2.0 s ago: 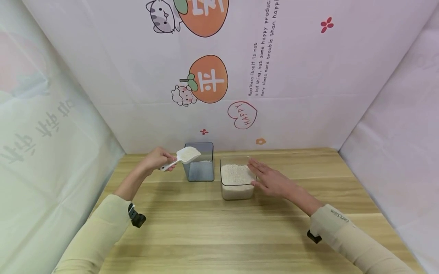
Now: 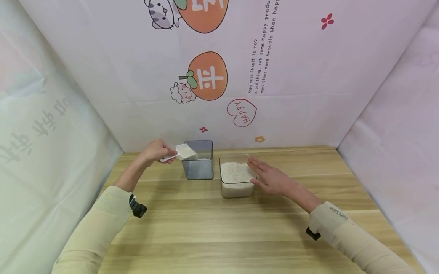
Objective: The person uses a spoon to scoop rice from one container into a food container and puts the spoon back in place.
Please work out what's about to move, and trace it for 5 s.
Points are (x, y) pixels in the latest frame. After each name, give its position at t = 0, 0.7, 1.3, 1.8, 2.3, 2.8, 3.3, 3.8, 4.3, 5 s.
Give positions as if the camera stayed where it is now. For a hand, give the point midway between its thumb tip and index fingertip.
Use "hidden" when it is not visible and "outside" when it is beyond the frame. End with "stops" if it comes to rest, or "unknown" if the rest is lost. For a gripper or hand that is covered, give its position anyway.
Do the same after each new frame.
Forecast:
white plastic scoop: (182, 152) (182, 151) (182, 149) (181, 146) (186, 142) (211, 150) (226, 157) (231, 159) (230, 164) (229, 172)
left hand: (180, 156) (180, 155) (179, 155) (179, 154) (182, 151) (205, 156) (218, 159) (225, 164) (233, 166) (226, 175)

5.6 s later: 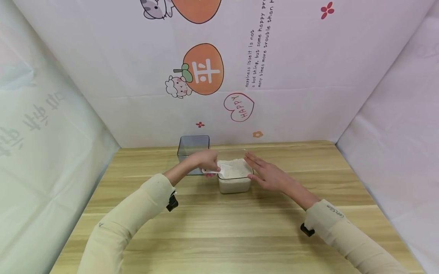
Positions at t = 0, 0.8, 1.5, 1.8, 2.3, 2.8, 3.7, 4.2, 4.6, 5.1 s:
white plastic scoop: (224, 170) (223, 171) (221, 168) (217, 164) (210, 161) (198, 156) (179, 149) (172, 145) stops
left hand: (221, 174) (217, 175) (215, 172) (211, 170) (204, 167) (193, 164) (174, 157) (169, 153) stops

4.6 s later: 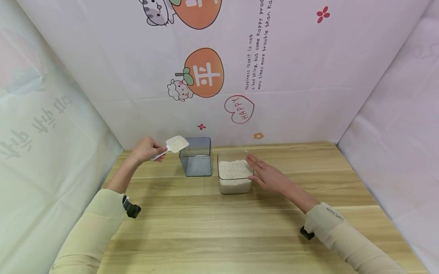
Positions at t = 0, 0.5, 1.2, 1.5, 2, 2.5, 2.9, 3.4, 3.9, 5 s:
white plastic scoop: (173, 146) (173, 146) (175, 147) (175, 147) (175, 147) (179, 147) (183, 148) (186, 148) (187, 147) (190, 146)
left hand: (169, 154) (169, 154) (170, 155) (170, 155) (171, 155) (175, 154) (178, 151) (181, 150) (182, 151) (183, 153)

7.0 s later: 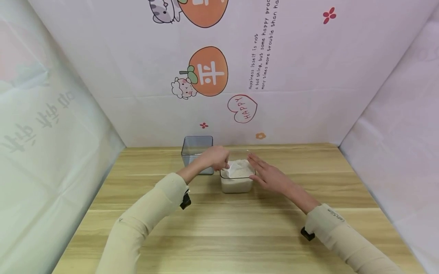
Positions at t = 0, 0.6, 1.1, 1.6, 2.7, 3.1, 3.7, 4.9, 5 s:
white plastic scoop: (228, 170) (229, 169) (227, 169) (226, 167) (209, 160) (200, 156) (185, 146) (188, 143) (188, 143)
left hand: (229, 169) (227, 171) (223, 172) (221, 171) (204, 166) (195, 162) (180, 152) (185, 148) (185, 148)

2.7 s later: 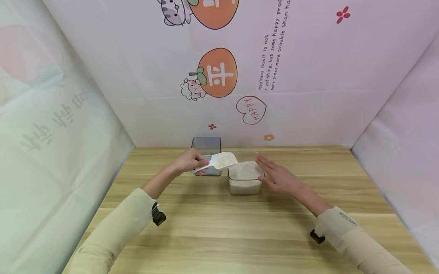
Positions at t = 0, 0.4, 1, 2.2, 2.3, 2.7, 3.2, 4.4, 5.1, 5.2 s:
white plastic scoop: (217, 161) (209, 157) (194, 147) (197, 144) stops
left hand: (212, 167) (204, 163) (189, 153) (194, 149) (194, 149) (195, 149) (194, 149) stops

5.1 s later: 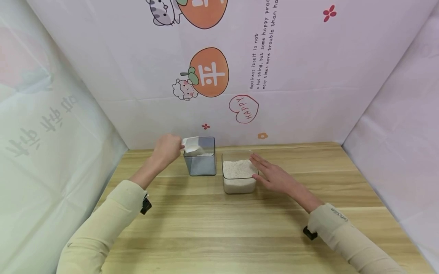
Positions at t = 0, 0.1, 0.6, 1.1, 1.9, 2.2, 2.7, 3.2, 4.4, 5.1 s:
white plastic scoop: (189, 145) (189, 143) (192, 143) (207, 147) (228, 157) (234, 161) (234, 165) (235, 169) stops
left hand: (184, 149) (184, 148) (187, 149) (201, 151) (223, 158) (229, 158) (236, 162) (238, 166) (230, 168) (225, 169)

